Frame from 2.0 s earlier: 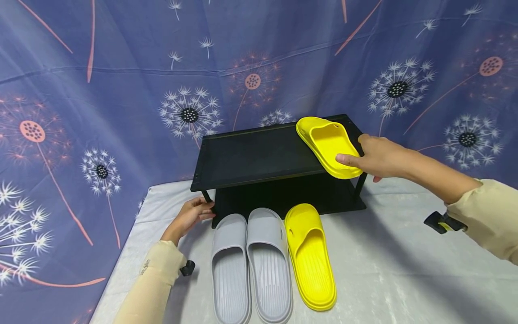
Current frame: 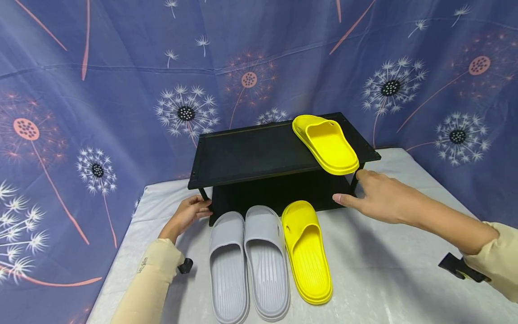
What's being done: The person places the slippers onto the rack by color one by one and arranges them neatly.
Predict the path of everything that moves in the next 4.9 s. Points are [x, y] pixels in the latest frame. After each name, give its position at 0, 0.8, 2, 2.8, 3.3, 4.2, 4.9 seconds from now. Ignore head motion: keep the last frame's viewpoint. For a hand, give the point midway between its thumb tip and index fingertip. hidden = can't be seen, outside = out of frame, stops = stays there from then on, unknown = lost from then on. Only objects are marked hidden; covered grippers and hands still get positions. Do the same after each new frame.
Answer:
right hand: [351, 184] [346, 211] [335, 244] [328, 260] [326, 266] [321, 265] [318, 274]

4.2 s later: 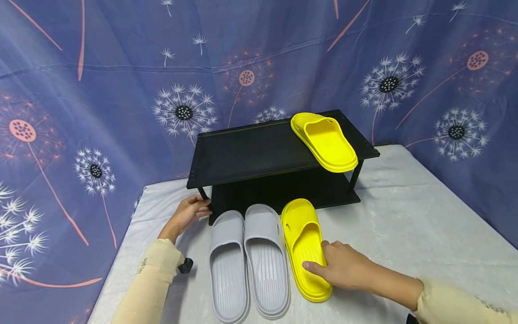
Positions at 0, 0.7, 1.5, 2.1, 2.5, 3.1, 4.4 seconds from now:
right hand: [320, 263] [318, 271] [316, 271] stops

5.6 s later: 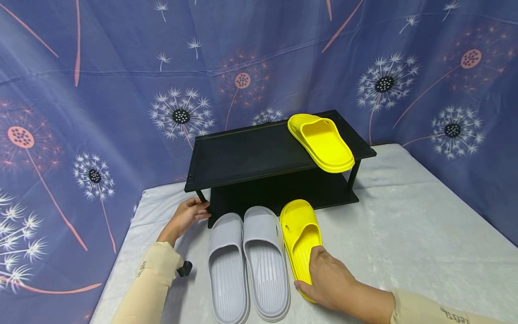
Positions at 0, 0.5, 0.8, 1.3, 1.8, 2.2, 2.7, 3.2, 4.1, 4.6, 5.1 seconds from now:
yellow slipper: [304, 250] [305, 250] [305, 249] [306, 249] [311, 248] [313, 247] [313, 246] [312, 244] [310, 239] [309, 235] [308, 231]
right hand: [313, 272] [315, 271] [318, 270] [322, 270] [330, 267] [334, 265] [334, 265] [335, 263] [336, 262] [335, 259] [334, 254]

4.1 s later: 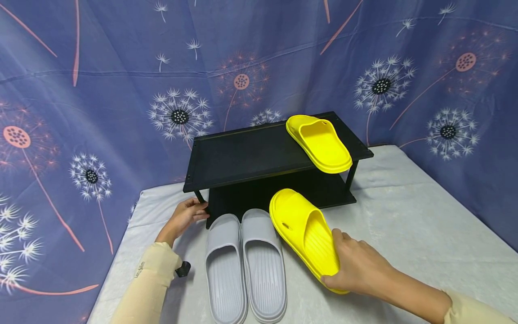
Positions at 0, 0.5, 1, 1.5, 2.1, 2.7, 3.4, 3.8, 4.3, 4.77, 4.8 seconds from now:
yellow slipper: [309, 239] [308, 235] [307, 231] [306, 228] [306, 222] [305, 208] [301, 193] [299, 187] [296, 178] [295, 171] [295, 171]
right hand: [334, 261] [334, 259] [333, 254] [335, 253] [334, 249] [332, 235] [326, 215] [323, 209] [322, 199] [318, 190] [318, 189]

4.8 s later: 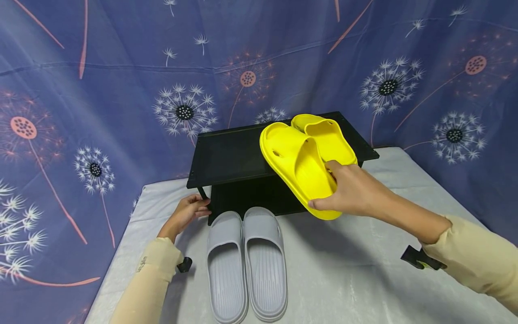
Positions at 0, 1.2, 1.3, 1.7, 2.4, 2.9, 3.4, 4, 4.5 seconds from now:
yellow slipper: [301, 170] [287, 146] [286, 145] [285, 139] [278, 136] [277, 140] stops
right hand: [323, 190] [304, 163] [303, 159] [300, 155] [292, 152] [291, 154] [288, 157] [288, 160] [288, 156]

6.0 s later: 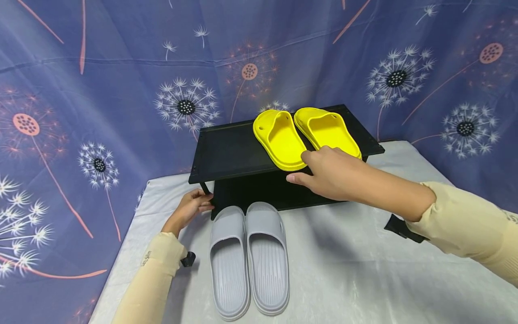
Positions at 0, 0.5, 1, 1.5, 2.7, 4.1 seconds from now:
right hand: [304, 177] [315, 191] [326, 206] [335, 209] [368, 189] [370, 171]

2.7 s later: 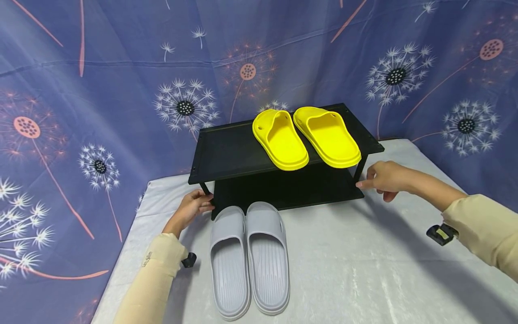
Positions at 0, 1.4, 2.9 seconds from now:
right hand: [368, 188] [370, 170] [364, 163]

